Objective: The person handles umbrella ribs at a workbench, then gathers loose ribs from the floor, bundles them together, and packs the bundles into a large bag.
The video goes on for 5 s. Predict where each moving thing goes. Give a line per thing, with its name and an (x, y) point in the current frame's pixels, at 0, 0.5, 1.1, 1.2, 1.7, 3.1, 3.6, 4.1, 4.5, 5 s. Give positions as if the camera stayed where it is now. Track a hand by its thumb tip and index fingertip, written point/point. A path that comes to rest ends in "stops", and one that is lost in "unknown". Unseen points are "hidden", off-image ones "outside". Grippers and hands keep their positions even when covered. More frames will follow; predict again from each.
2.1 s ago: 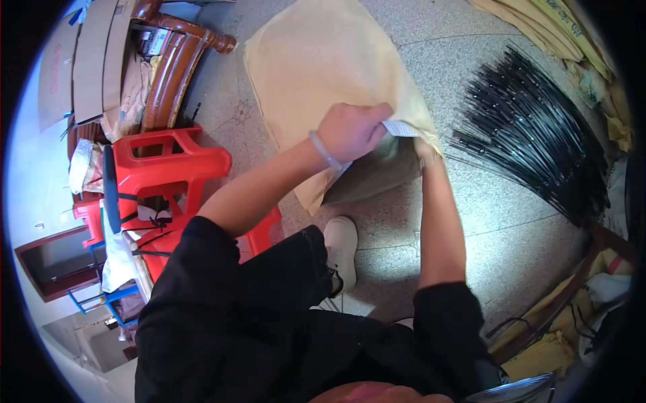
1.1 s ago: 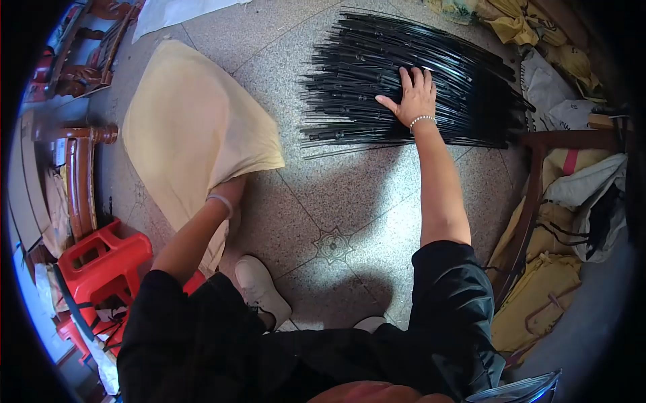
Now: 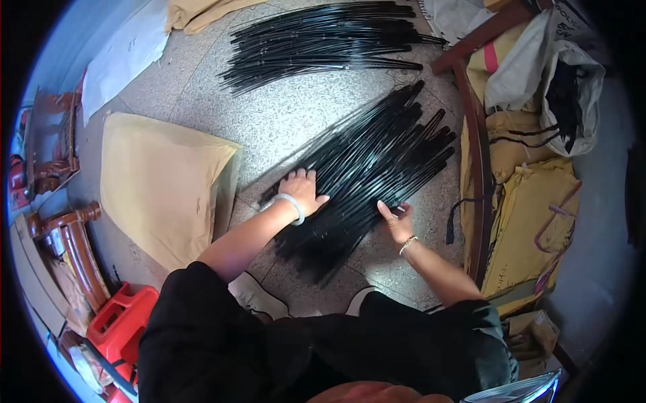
bundle of black umbrella ribs: (358, 181) (364, 190) (373, 204) (388, 195) (414, 246) (435, 277) (459, 346) (462, 343) (486, 402) outside
small bunch of black umbrella ribs: hidden (334, 122) (267, 279) stops
slim folded black umbrella rib set: hidden hidden hidden hidden hidden hidden hidden hidden outside (488, 300)
left hand: (328, 192)/(314, 160) (326, 138)/(323, 109) (372, 214)/(355, 188) (377, 221)/(360, 178) (383, 337)/(379, 171) unknown
right hand: (377, 205)/(397, 203) (386, 205)/(393, 204) (377, 212)/(371, 204) (382, 220)/(381, 200) (370, 312)/(398, 216) (394, 312)/(439, 262) (402, 322)/(444, 267) (416, 330)/(459, 254) (497, 342)/(514, 279) (486, 249)/(523, 233)

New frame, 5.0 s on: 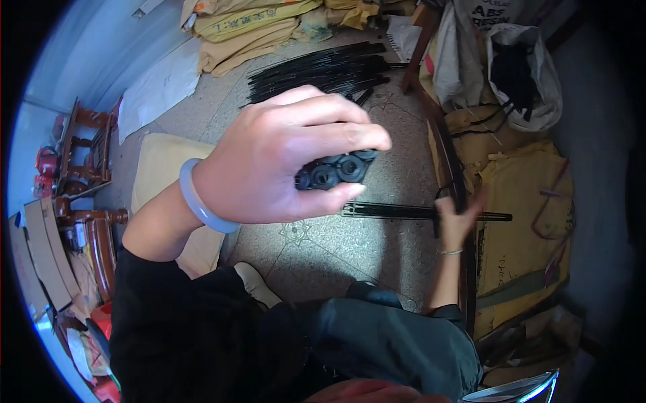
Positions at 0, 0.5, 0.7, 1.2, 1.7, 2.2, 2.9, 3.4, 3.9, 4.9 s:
large tan woven sack: (170, 181) (170, 181) (170, 181) (170, 181) (170, 181) (170, 181) (173, 189) (158, 193) (134, 198) (172, 197)
bundle of black umbrella ribs: (333, 173) (363, 139) (265, 94) (255, 184) (246, 174) (242, 165) (241, 165) (231, 241) (196, 228) (183, 225)
slim folded black umbrella rib set: (424, 213) (285, 204) (285, 204) (285, 204) (285, 204) (285, 204) (285, 204) (285, 204) (290, 218) (294, 230)
left hand: (340, 184)/(378, 144) (337, 193)/(322, 148) (305, 127)/(286, 108) (268, 195)/(259, 176) (229, 211)/(214, 198) (310, 257)/(314, 243) (223, 221)/(216, 212) (159, 204)/(158, 202) (158, 213)/(156, 207) (170, 224)/(166, 222)
right hand: (436, 197)/(480, 186) (336, 193)/(332, 173) (293, 155)/(297, 125) (296, 191)/(271, 192) (271, 181)/(244, 188) (237, 140)/(211, 143) (257, 170)/(244, 179) (261, 243)/(252, 243) (176, 199)/(178, 193) (331, 233)/(324, 225)

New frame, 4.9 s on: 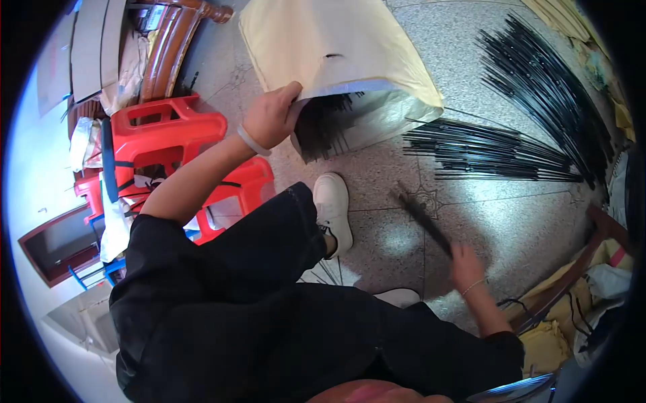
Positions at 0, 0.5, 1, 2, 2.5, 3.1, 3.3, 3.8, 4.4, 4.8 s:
large tan woven sack: (333, 60) (321, 59) (326, 50) (329, 34) stops
bundle of black umbrella ribs: (325, 123) (313, 131) hidden hidden hidden hidden hidden hidden hidden hidden
small bunch of black umbrella ribs: (485, 153) (485, 153) (485, 153) (531, 171) hidden hidden hidden hidden hidden hidden
slim folded black umbrella rib set: (434, 230) (469, 177) (469, 177) (536, 194) hidden hidden hidden hidden hidden hidden
bundle of black umbrella ribs: hidden hidden hidden (564, 126) (556, 155) (537, 191) (549, 181) hidden hidden hidden
left hand: (303, 104)/(297, 95) (291, 106)/(291, 100) (309, 111)/(307, 101) (515, 193)/(543, 171) (564, 156)/(572, 118) (546, 207)/(537, 180) (549, 204)/(545, 171) unknown
right hand: (453, 263)/(456, 249) (314, 129)/(319, 129) (303, 116)/(305, 105) (543, 198)/(539, 196) (557, 191)/(554, 188) (546, 191)/(543, 186) (559, 187)/(557, 178) unknown

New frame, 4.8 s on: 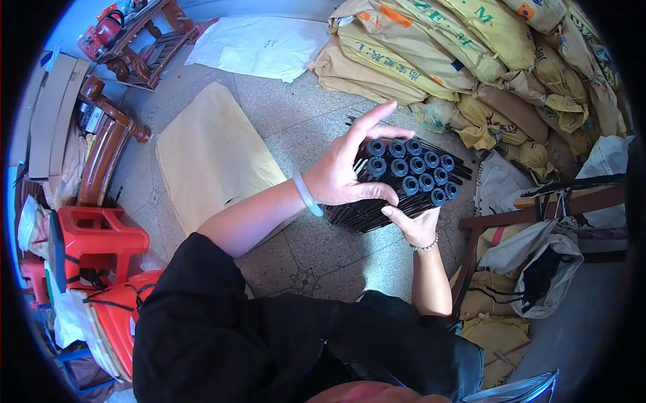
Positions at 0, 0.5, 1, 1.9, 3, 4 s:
bundle of black umbrella ribs: (396, 179) (397, 182) (400, 184) (403, 194) (403, 195) (377, 202)
slim folded black umbrella rib set: hidden hidden hidden hidden (504, 176) (406, 189)
left hand: (392, 207)/(389, 102) (398, 205)/(402, 106) (406, 212)/(424, 128) (416, 207)/(435, 164) (422, 212)/(435, 176) (378, 222)/(356, 150)
right hand: (383, 210)/(409, 170) (385, 209)/(409, 175) (390, 210)/(412, 178) (394, 216)/(417, 174) (536, 167)/(526, 166) (362, 216)/(356, 185)

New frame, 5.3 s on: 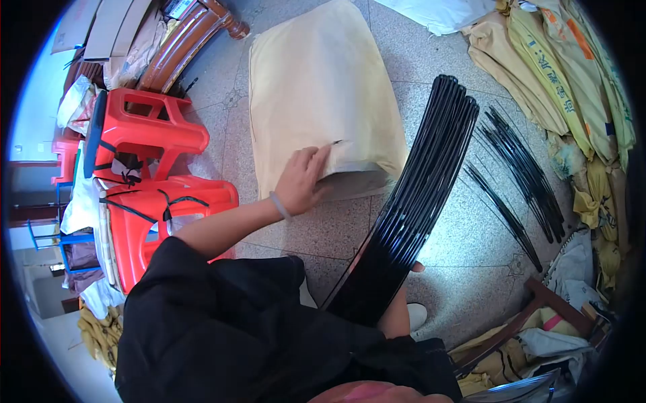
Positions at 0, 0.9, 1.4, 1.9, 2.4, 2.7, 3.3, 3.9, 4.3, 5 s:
large tan woven sack: (323, 101) (327, 99) (329, 105) (330, 110) (341, 123) (339, 124) (299, 112) (264, 92) (299, 94) (376, 96)
bundle of black umbrella ribs: (414, 201) (317, 236) (329, 239) (341, 229) (311, 255) (324, 242) (335, 227) hidden hidden hidden
left hand: (332, 187)/(329, 150) (322, 101)/(315, 104) (345, 108)/(330, 109) (343, 128)/(348, 119) (380, 104)/(379, 98) (352, 137)/(363, 127) (328, 142)/(334, 137) (292, 151)/(283, 130) (279, 139)/(260, 135) (354, 133)/(330, 111)
right hand: (419, 269)/(372, 236) (355, 319)/(321, 295) (352, 312)/(325, 290) (360, 294)/(335, 270) (339, 320)/(315, 296) (347, 305)/(324, 285) (362, 190)/(346, 181) (376, 185)/(411, 185) (401, 159)/(401, 156) (473, 175)/(473, 183)

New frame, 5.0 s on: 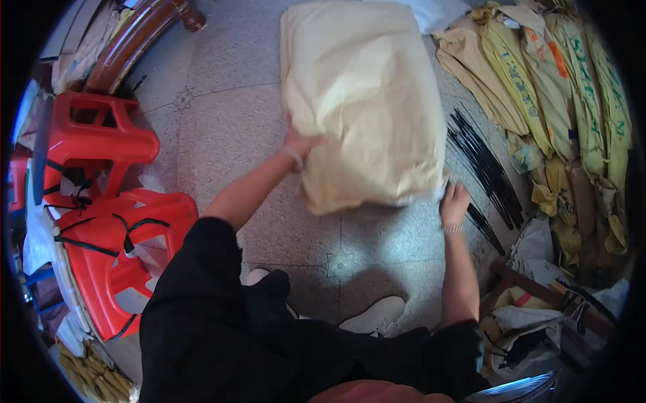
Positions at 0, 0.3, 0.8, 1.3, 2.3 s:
large tan woven sack: (363, 106) (408, 78) (376, 40) (376, 40) hidden
red plastic stool with strapped cushion: (116, 252) (116, 252) (116, 252) (107, 272) (343, 318)
left hand: (325, 138)/(297, 114) (367, 90)/(339, 74) (152, 273)/(165, 271) (112, 301)/(116, 281) (417, 373)/(428, 327)
right hand: (450, 182)/(449, 188) (472, 170)/(466, 173) (421, 275)/(424, 264) (341, 325)/(344, 319) outside

